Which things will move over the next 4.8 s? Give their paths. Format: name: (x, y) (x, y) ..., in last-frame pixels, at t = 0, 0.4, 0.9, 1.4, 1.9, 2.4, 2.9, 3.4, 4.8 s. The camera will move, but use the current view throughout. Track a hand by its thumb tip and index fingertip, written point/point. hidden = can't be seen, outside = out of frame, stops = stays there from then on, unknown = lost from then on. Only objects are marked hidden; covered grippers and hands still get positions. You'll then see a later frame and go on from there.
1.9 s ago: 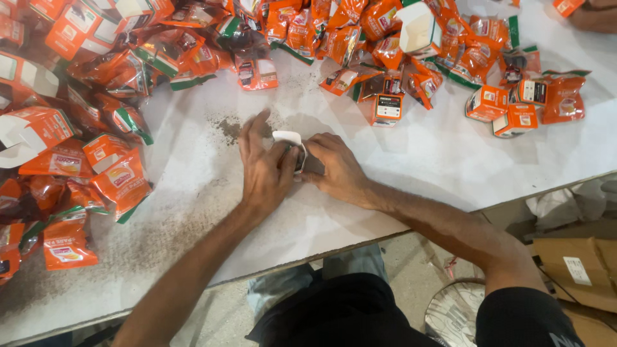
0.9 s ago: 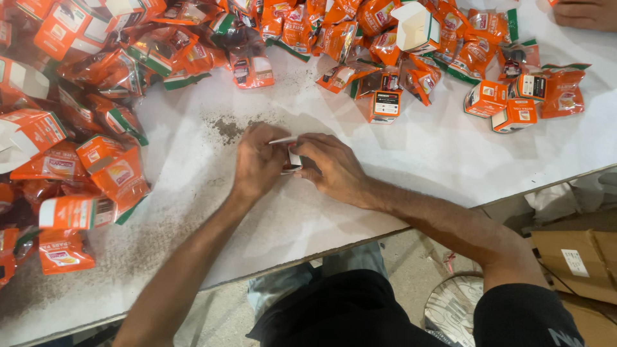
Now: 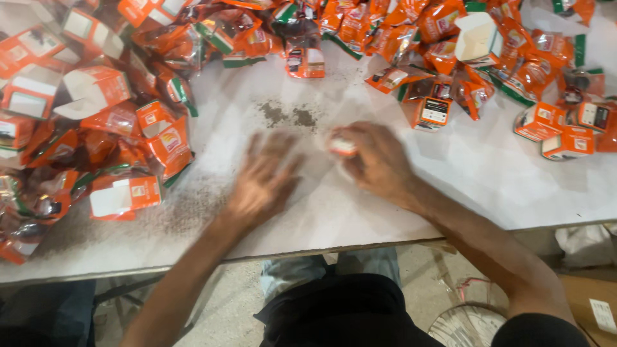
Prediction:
small orange carton: (342, 147) (437, 113) stops
small orange carton: (125, 197) (130, 188) (322, 147) (328, 145) (327, 136) (321, 141) (316, 144) (316, 147) (385, 98)
small orange carton: hidden hidden hidden hidden hidden (125, 113) (125, 113) (125, 113) (152, 103)
orange and green pouch: (171, 147) (171, 147) (163, 143) (292, 167) (329, 152) (325, 147) (317, 148) hidden hidden
left hand: (289, 175)/(293, 150) (170, 197)/(144, 183) (187, 182)/(209, 146) (285, 174)/(284, 164) (322, 163)/(321, 144) (317, 142)/(316, 134) (311, 141)/(317, 133) (308, 145)/(314, 137) (161, 122)/(160, 108)
right hand: (346, 157)/(345, 128) (314, 184)/(316, 141) (324, 173)/(325, 139) (324, 174)/(326, 145) (326, 172)/(326, 142) (322, 169)/(325, 135) (322, 172)/(323, 139) (325, 173)/(320, 145) (313, 169)/(325, 121)

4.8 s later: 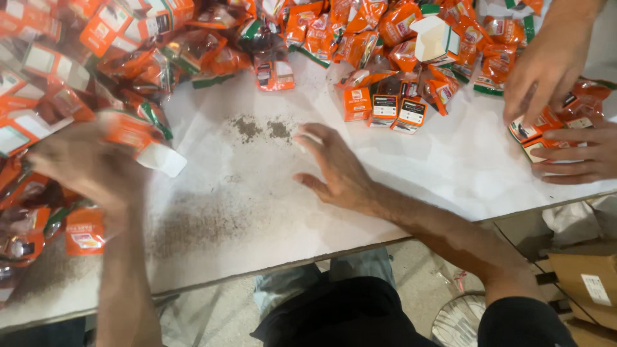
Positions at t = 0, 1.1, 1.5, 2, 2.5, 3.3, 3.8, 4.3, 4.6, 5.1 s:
small orange carton: (123, 130) (301, 156) (296, 160) (296, 158) (295, 158) (300, 160) (329, 134) (361, 122) stops
small orange carton: hidden hidden hidden hidden hidden (244, 127) (244, 127) (288, 132) (313, 135) (299, 153)
orange and green pouch: hidden (252, 150) (300, 164) (299, 162) hidden hidden hidden hidden hidden hidden
orange and green pouch: hidden hidden hidden hidden hidden (220, 63) (220, 63) (220, 63) (235, 86) (257, 119)
left hand: (136, 148)/(133, 133) (268, 147)/(264, 130) (295, 180)/(299, 150) (297, 157)/(283, 132) (285, 161)/(298, 151) (302, 175)/(299, 159) (261, 177)/(247, 147) (289, 156)/(288, 126) (243, 63)/(245, 39) (261, 120)/(255, 101)
right hand: (295, 178)/(300, 130) (303, 181)/(306, 148) (303, 184)/(304, 150) (300, 184)/(304, 148) (307, 180)/(302, 150) (305, 177)/(318, 150) (331, 152)/(326, 120) (303, 169)/(290, 135) (306, 158)/(325, 108) (302, 172)/(302, 140)

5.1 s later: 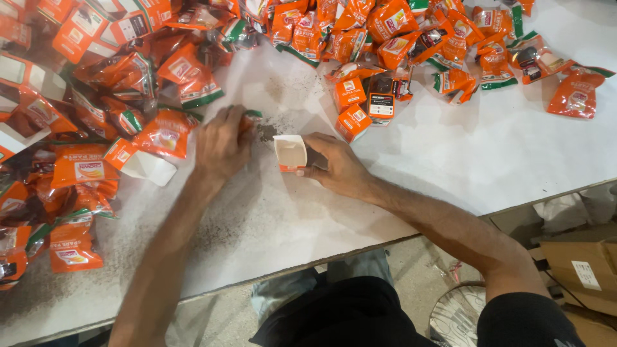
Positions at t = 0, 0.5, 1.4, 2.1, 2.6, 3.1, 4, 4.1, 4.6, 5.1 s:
small orange carton: (350, 93) (350, 93) (350, 93) (350, 93) (350, 93) (345, 84) (455, 89) (455, 89) hidden hidden
small orange carton: (354, 121) (354, 121) (354, 121) (354, 121) (354, 121) (337, 123) (458, 119) (458, 119) hidden hidden
small orange carton: (291, 155) (284, 151) (282, 156) (286, 163) (292, 162) (337, 145) (427, 109) (427, 109) hidden hidden
small orange carton: (135, 160) (135, 160) (135, 160) (135, 160) (135, 160) (135, 160) (286, 163) (296, 154) (297, 162) (293, 154)
orange and green pouch: (247, 122) (289, 162) (285, 164) hidden hidden hidden hidden hidden hidden hidden
orange and green pouch: (166, 133) (166, 133) (166, 133) (166, 133) (166, 133) (166, 133) (166, 133) (198, 133) (242, 132) (300, 160)
left hand: (251, 123)/(244, 103) (297, 181)/(292, 152) (281, 149)/(284, 135) (286, 174)/(287, 154) (289, 183)/(286, 170) (212, 164)/(208, 131) (229, 140)/(215, 115) (207, 123)/(179, 116) (244, 155)/(240, 137) (301, 180)/(294, 154)
right hand: (295, 175)/(294, 142) (297, 182)/(293, 153) (296, 178)/(296, 143) (296, 178)/(299, 152) (297, 178)/(300, 147) (336, 143)/(337, 109) (292, 183)/(285, 146) (298, 177)/(298, 137) (298, 187)/(301, 148) (303, 181)/(304, 152)

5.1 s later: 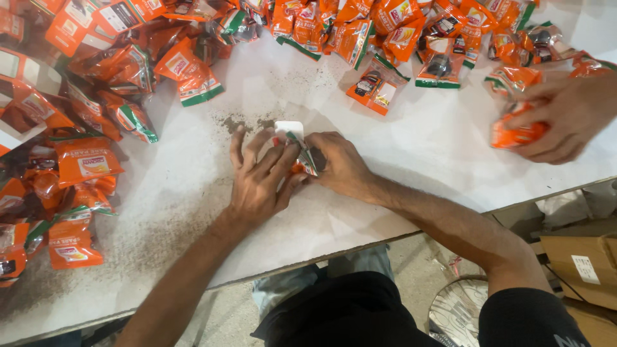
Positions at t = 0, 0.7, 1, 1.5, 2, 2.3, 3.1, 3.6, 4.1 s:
small orange carton: (294, 149) (288, 150) (288, 151) (296, 157) (298, 163) (317, 133) (353, 104) stops
small orange carton: hidden hidden hidden hidden hidden hidden (291, 170) (287, 156) (289, 149)
orange and green pouch: (189, 74) (189, 74) (189, 74) (189, 74) (189, 74) (189, 74) (189, 74) (209, 101) (290, 161)
left hand: (302, 175)/(295, 149) (286, 147)/(285, 138) (283, 152)/(291, 140) (290, 162)/(292, 142) (299, 177)/(296, 161) (244, 156)/(240, 132) (271, 148)/(282, 136) (215, 101)/(225, 82) (291, 170)/(292, 147)
right hand: (304, 176)/(304, 146) (301, 176)/(306, 134) (304, 176)/(293, 144) (301, 172)/(303, 149) (303, 174)/(300, 152) (324, 152)/(322, 131) (293, 175)/(285, 134) (294, 177)/(294, 140) (298, 178)/(297, 146)

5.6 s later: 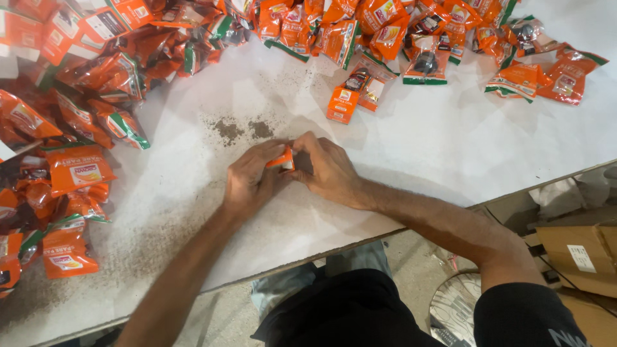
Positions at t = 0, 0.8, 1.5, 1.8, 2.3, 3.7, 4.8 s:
small orange carton: (281, 159) (287, 158) (381, 99) (422, 103) stops
small orange carton: hidden hidden hidden hidden (287, 140) (282, 150) (278, 159)
orange and green pouch: (122, 126) (122, 126) (122, 126) (122, 126) (122, 125) (287, 161) hidden
left hand: (288, 171)/(282, 150) (282, 170)/(279, 160) (113, 88)/(42, 43) (106, 62)/(52, 37) (153, 120)/(100, 101) (278, 155)/(277, 144) (273, 156)/(279, 147)
right hand: (291, 175)/(297, 145) (288, 176)/(291, 143) (366, 114)/(384, 79) (297, 153)/(303, 114) (282, 169)/(298, 107) (285, 182)/(278, 135) (289, 177)/(288, 153)

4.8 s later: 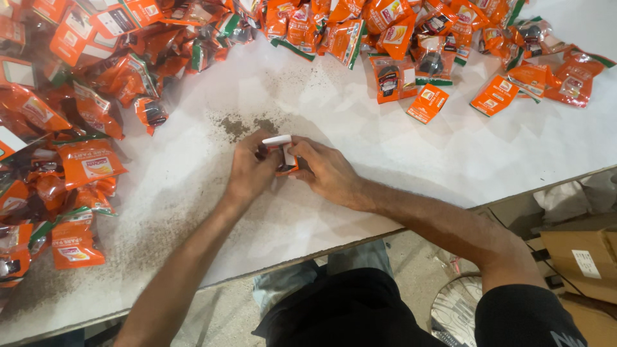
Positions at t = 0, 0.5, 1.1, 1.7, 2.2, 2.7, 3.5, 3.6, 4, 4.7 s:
small orange carton: (282, 156) (287, 158) (337, 124) (459, 97) stops
small orange carton: hidden hidden hidden hidden hidden (298, 243) (298, 243) (298, 243) (263, 138) (315, 149)
small orange carton: hidden hidden hidden hidden hidden (215, 192) (215, 192) (249, 242) hidden hidden
left hand: (278, 153)/(284, 145) (286, 170)/(282, 161) (272, 174)/(264, 159) (160, 47)/(125, 3) outside outside (258, 254)/(232, 201) (275, 262)/(253, 224) (236, 132)/(224, 101) (267, 142)/(249, 101)
right hand: (293, 175)/(292, 150) (292, 176)/(294, 144) (331, 143)/(341, 113) (343, 107)/(350, 72) unknown

